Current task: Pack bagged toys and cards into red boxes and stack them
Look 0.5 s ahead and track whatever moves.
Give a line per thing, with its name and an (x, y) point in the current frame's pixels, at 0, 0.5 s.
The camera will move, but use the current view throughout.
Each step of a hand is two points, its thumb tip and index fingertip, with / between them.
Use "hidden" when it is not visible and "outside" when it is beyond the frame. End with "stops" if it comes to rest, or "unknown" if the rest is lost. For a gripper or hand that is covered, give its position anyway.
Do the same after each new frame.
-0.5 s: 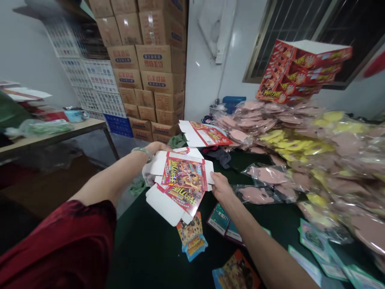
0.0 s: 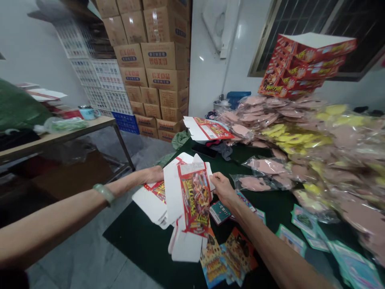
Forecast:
flat red printed box blank: (191, 197) (183, 165)
stack of flat red box blanks: (176, 170) (160, 213)
right hand: (209, 173)/(209, 177) (219, 153)/(218, 156)

